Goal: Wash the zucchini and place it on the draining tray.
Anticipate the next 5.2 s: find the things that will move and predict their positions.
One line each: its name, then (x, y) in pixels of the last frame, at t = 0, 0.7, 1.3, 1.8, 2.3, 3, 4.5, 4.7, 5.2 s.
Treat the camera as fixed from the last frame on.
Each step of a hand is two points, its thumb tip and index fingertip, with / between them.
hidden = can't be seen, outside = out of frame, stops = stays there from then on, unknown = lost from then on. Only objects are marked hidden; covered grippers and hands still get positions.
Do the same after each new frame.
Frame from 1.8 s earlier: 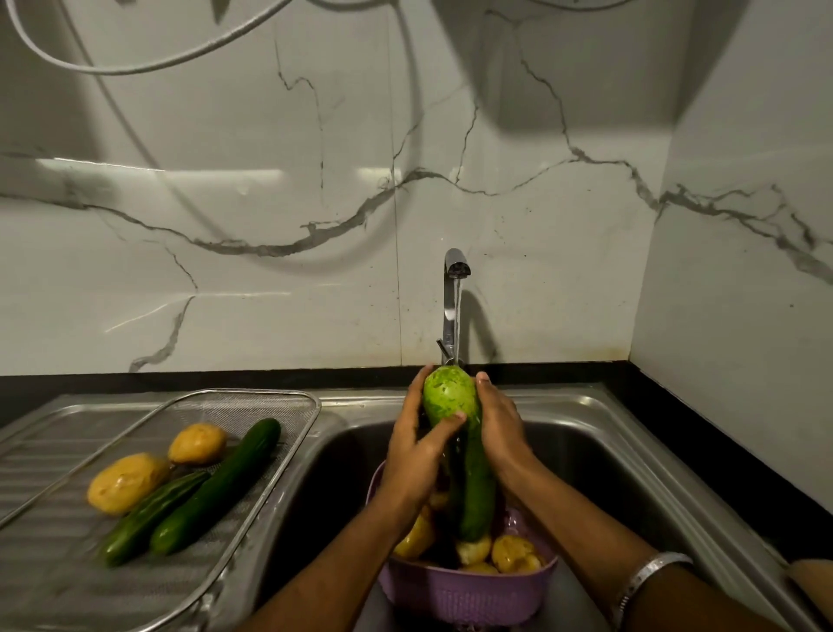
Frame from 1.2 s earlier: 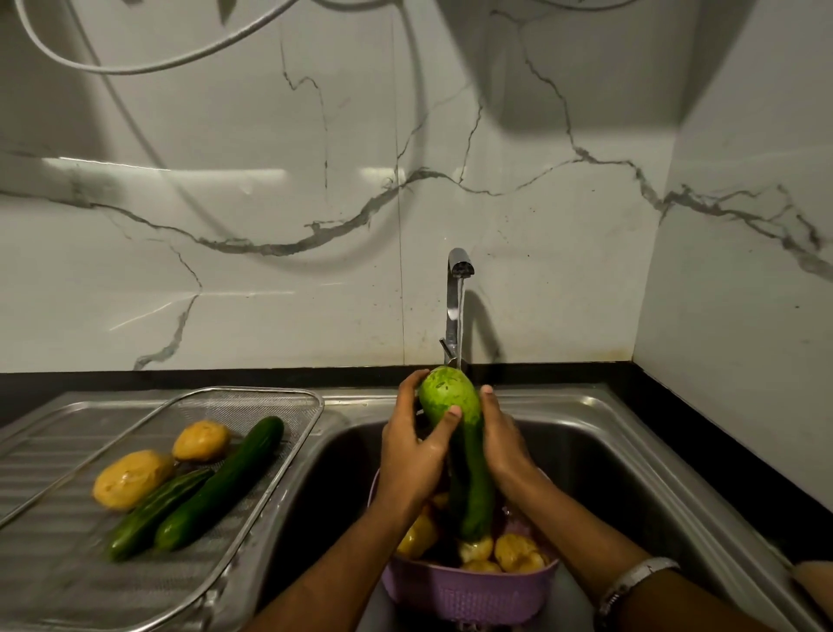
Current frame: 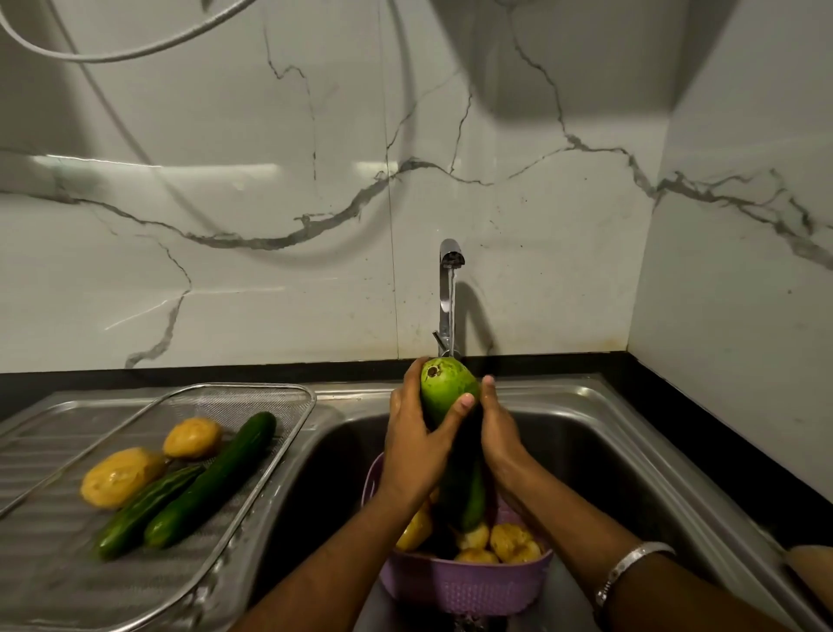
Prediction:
large light green zucchini: (459, 434) (458, 436) (461, 432) (453, 438) (435, 410) (432, 409) (432, 419) (431, 420) (443, 430)
left hand: (471, 398)/(429, 356) (475, 411)/(437, 363) (464, 430)/(434, 368) (466, 424)/(439, 377) (443, 398)/(411, 364) (449, 387)/(406, 372) (451, 395)/(390, 366) (451, 392)/(383, 373) (450, 390)/(392, 386)
right hand: (484, 374)/(456, 389) (484, 361)/(466, 366) (497, 368)/(451, 392) (478, 366)/(443, 386) (465, 358)/(441, 371) (453, 382)/(447, 392) (464, 371)/(439, 407) (466, 362)/(441, 388) (470, 371)/(453, 412)

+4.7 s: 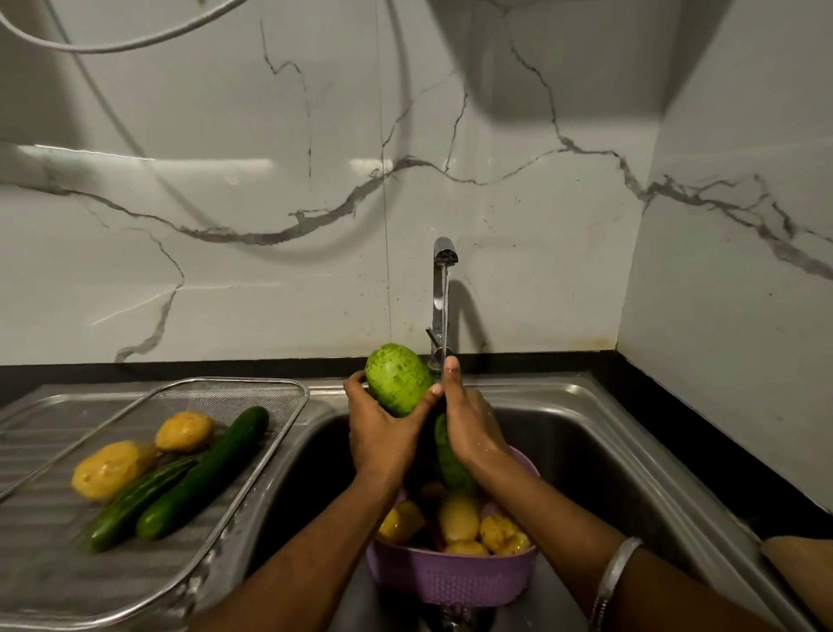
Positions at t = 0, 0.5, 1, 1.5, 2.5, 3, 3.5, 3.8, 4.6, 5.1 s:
large light green zucchini: (424, 414) (436, 425) (435, 426) (450, 434) (439, 423) (445, 427) (435, 419) (428, 413) (430, 441) (434, 407)
left hand: (445, 387)/(377, 368) (444, 385)/(386, 381) (441, 387)/(384, 382) (451, 416)/(407, 363) (440, 391)/(389, 356) (440, 421)/(387, 354) (441, 403)/(382, 359) (436, 395)/(372, 358) (440, 385)/(373, 368) (480, 407)/(413, 357)
right hand: (459, 357)/(434, 384) (463, 367)/(446, 408) (460, 387)/(456, 419) (453, 362)/(437, 379) (458, 375)/(439, 410) (467, 372)/(445, 399) (459, 381)/(449, 386) (456, 389)/(445, 398) (447, 394)/(430, 427) (443, 419)/(421, 448)

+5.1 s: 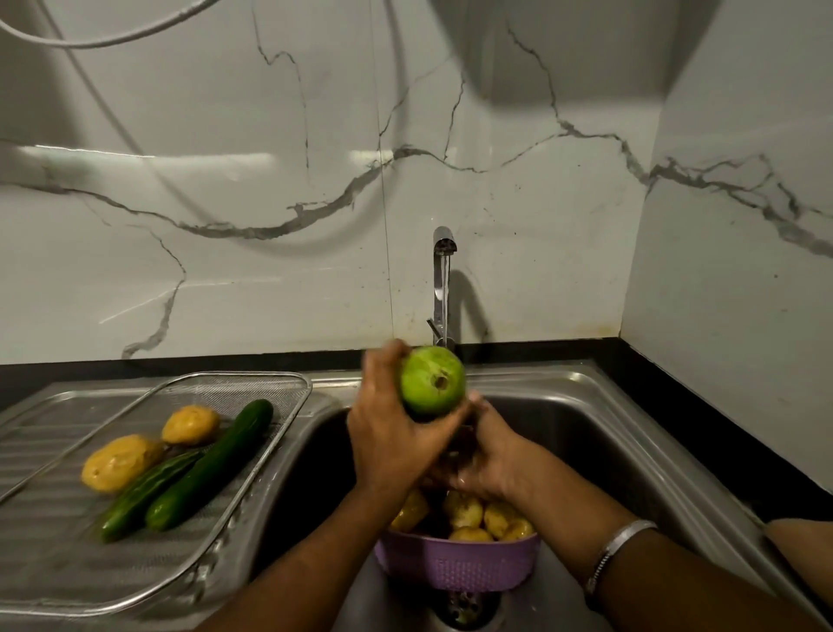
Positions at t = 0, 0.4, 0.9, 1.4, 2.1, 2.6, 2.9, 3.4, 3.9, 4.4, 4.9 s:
large light green zucchini: (435, 397) (475, 442) (457, 446) (471, 488) stops
left hand: (480, 395)/(412, 347) (458, 387)/(453, 385) (430, 376)/(457, 386) (437, 403)/(452, 417) (457, 399)/(477, 415) (439, 393)/(475, 428) (421, 386)/(467, 431) (423, 388)/(469, 429) (415, 386)/(462, 424) (419, 390)/(469, 431) (429, 386)/(468, 427)
right hand: (445, 409)/(423, 438) (449, 380)/(438, 396) (443, 378)/(484, 342) (450, 369)/(456, 363) (477, 359)/(467, 381) (465, 352)/(443, 368) (448, 367)/(436, 373) (451, 373)/(433, 379) (436, 358)/(430, 370) (458, 371)/(430, 372) (464, 365)/(448, 377)

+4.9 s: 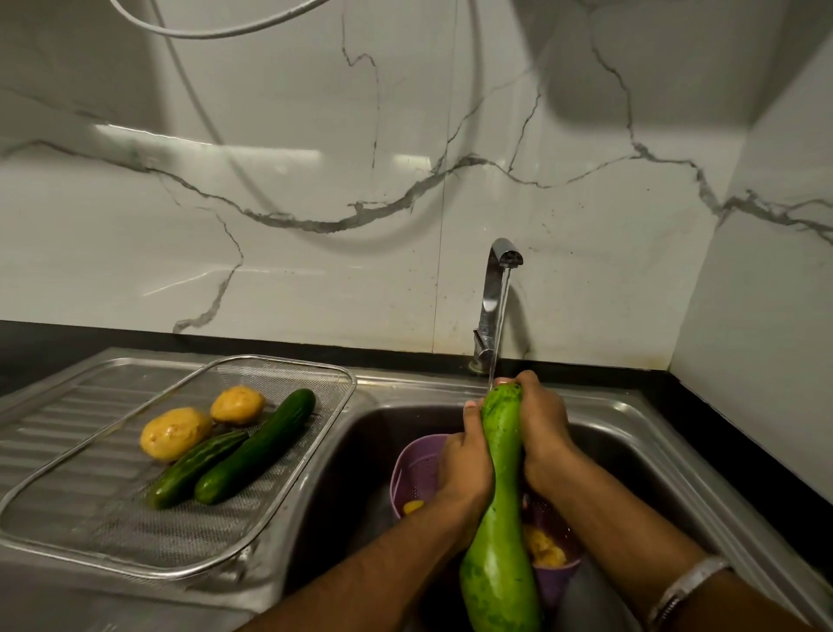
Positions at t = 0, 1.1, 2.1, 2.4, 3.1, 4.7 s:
large light green zucchini: (502, 508) (492, 503) (505, 502) (502, 504) (507, 501) (505, 464)
left hand: (475, 397)/(508, 444) (462, 404)/(491, 435) (464, 427)/(493, 444) (455, 403)/(477, 429) (454, 405)/(491, 423) (496, 370)/(469, 342)
right hand: (511, 380)/(493, 390) (480, 378)/(461, 379) (472, 371)/(463, 373) (473, 368)/(470, 370) (470, 379)/(455, 380) (518, 400)/(486, 423)

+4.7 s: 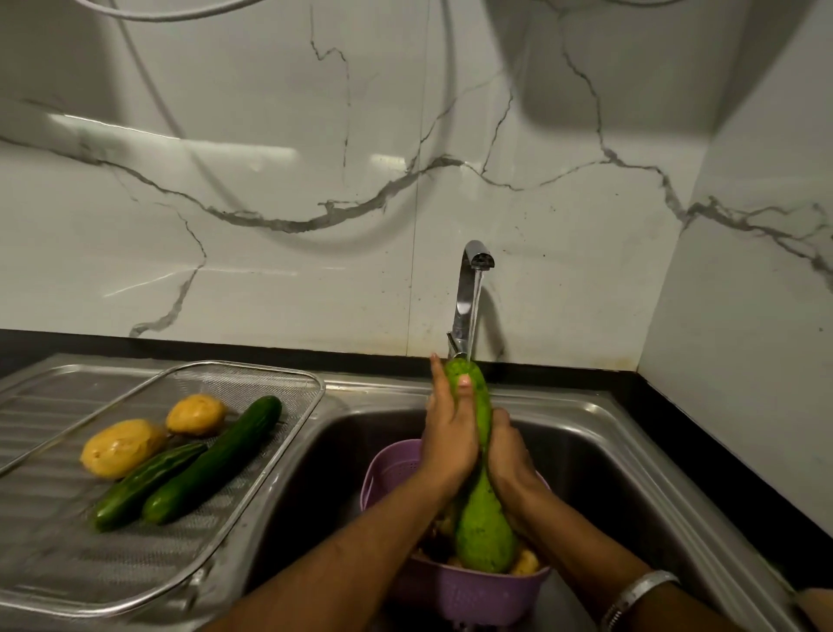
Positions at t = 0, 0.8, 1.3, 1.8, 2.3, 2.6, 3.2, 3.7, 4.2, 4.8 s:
large light green zucchini: (478, 469) (483, 484) (464, 454) (467, 458) (465, 454) (481, 477) (474, 439) (477, 450) (433, 423) (464, 421)
left hand: (468, 374)/(441, 345) (492, 371)/(494, 366) (473, 368)/(467, 373) (455, 377)/(442, 348) (432, 368)/(464, 377) (448, 388)/(466, 374) (465, 361)/(439, 340) (490, 369)/(445, 347) (379, 375)/(354, 379) (375, 386)/(383, 424)
right hand: (491, 404)/(459, 427) (503, 411)/(490, 430) (488, 407)/(489, 435) (486, 398)/(454, 419) (493, 389)/(457, 411) (486, 357)/(473, 351) (493, 418)/(455, 448) (500, 439)/(455, 497) (500, 407)/(488, 428) (554, 378)/(541, 397)

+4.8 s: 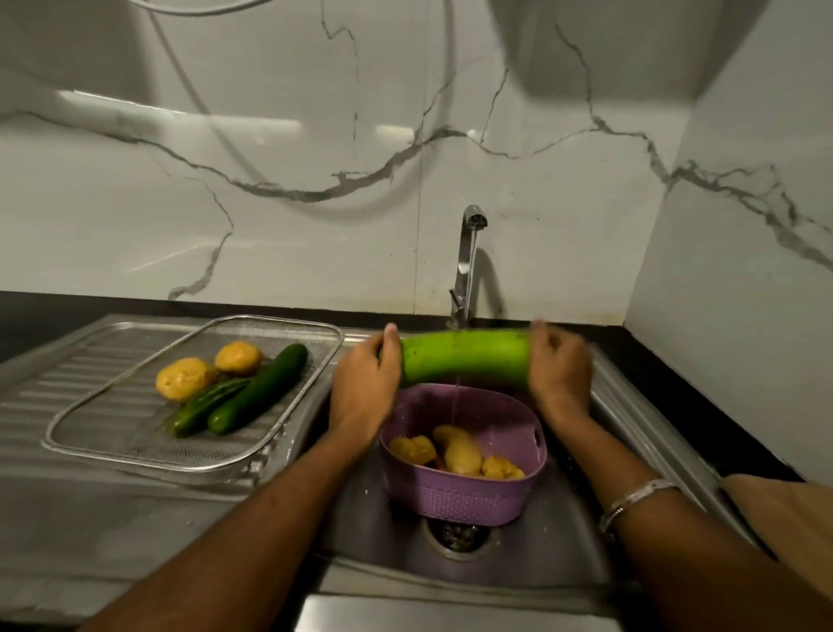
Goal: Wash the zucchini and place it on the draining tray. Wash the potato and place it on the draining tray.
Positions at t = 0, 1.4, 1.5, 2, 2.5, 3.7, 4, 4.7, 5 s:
large light green zucchini: (463, 357) (463, 368) (465, 380) (459, 394) (281, 320) (267, 399) stops
small yellow potato: (409, 450) (409, 450) (409, 450) (409, 450) (409, 450) (409, 450) (428, 435) (469, 403) (471, 382)
left hand: (390, 327)/(396, 361) (386, 350)/(395, 379) (401, 364)/(410, 386) (477, 374)/(468, 392) (319, 324)/(279, 283) (447, 417)/(446, 392) (452, 461)/(433, 440) (455, 371)/(466, 374) (478, 399)/(478, 371)
right hand: (540, 322)/(530, 340) (531, 325)/(526, 348) (532, 335)/(529, 358) (531, 309)/(510, 335) (507, 355)/(499, 357) (483, 379)/(480, 384) (469, 426)/(476, 433) (464, 363)/(456, 375) (476, 341)/(469, 363)

